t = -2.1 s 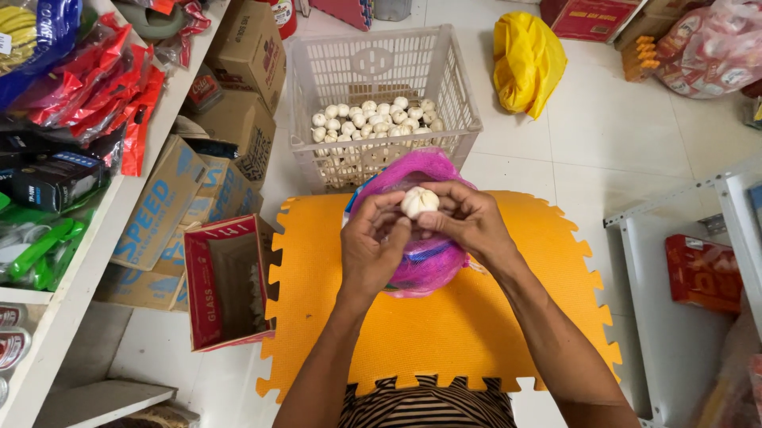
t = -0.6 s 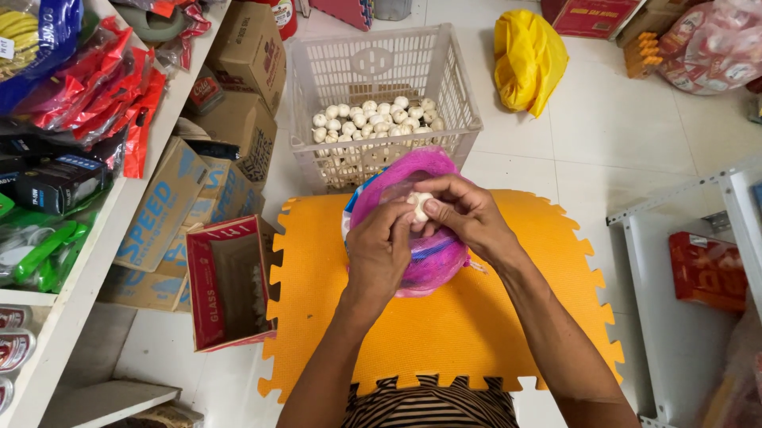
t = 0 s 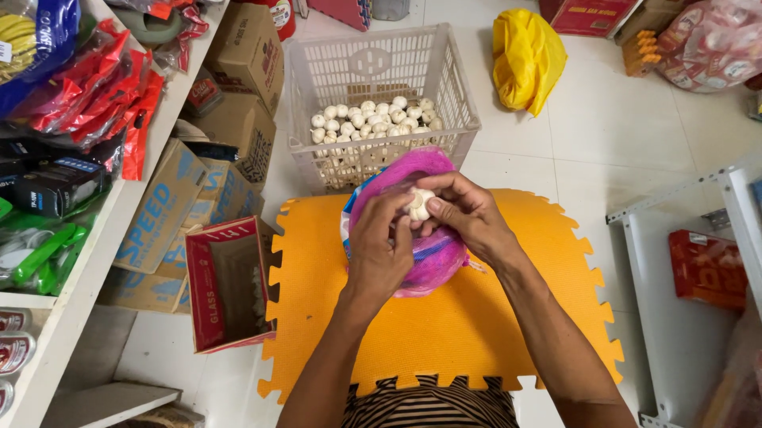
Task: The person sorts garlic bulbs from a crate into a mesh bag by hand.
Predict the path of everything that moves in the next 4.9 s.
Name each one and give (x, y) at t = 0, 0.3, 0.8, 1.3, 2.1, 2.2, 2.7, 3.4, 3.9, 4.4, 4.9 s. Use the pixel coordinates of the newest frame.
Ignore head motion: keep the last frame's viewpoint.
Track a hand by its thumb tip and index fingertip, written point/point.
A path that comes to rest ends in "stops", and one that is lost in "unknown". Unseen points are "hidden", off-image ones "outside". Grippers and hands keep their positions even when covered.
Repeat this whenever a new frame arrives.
white garlic bulb: (419, 204) (420, 206) (463, 116) (423, 121) (407, 128) (396, 136) hidden hidden hidden hidden hidden
left hand: (404, 217)/(408, 197) (408, 214)/(404, 211) (419, 240)/(425, 225) (416, 223)/(416, 202) (386, 161)/(387, 146) (387, 158)/(389, 145) (374, 129)/(391, 131) (382, 206)/(387, 178) (382, 212)/(392, 180) stops
right hand: (432, 203)/(419, 185) (423, 220)/(423, 192) (465, 127)/(474, 98) (432, 116)/(429, 108) (421, 126)/(419, 115) (423, 122)/(424, 110) (462, 110)/(457, 104) (412, 221)/(403, 218) (400, 228)/(401, 220) (406, 226)/(401, 220) (401, 217)/(391, 189)

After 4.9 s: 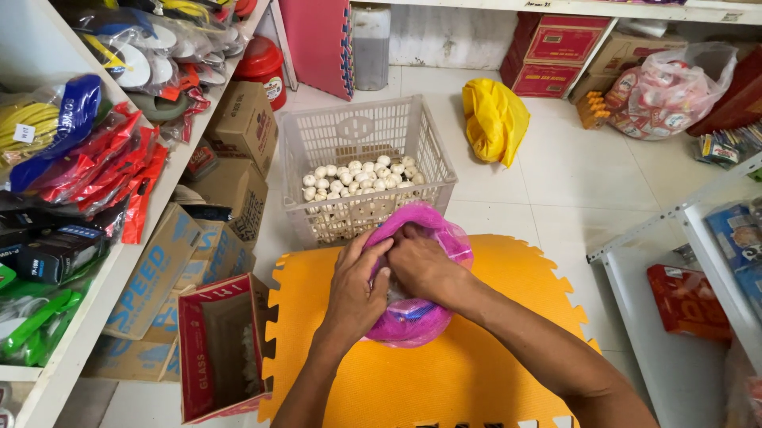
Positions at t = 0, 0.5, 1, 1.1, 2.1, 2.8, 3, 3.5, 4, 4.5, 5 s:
left hand: (384, 270)/(387, 241) (371, 278)/(386, 238) (363, 271)/(376, 232) (364, 275)/(379, 232) (388, 259)/(392, 245) (390, 262)/(386, 256) (390, 263)/(386, 258) stops
right hand: (397, 272)/(386, 245) (404, 276)/(393, 249) (413, 284)/(384, 262) (413, 277)/(389, 256) (397, 273)/(401, 237) (399, 271)/(398, 241) (398, 272)/(396, 243) (394, 276)/(393, 246) stops

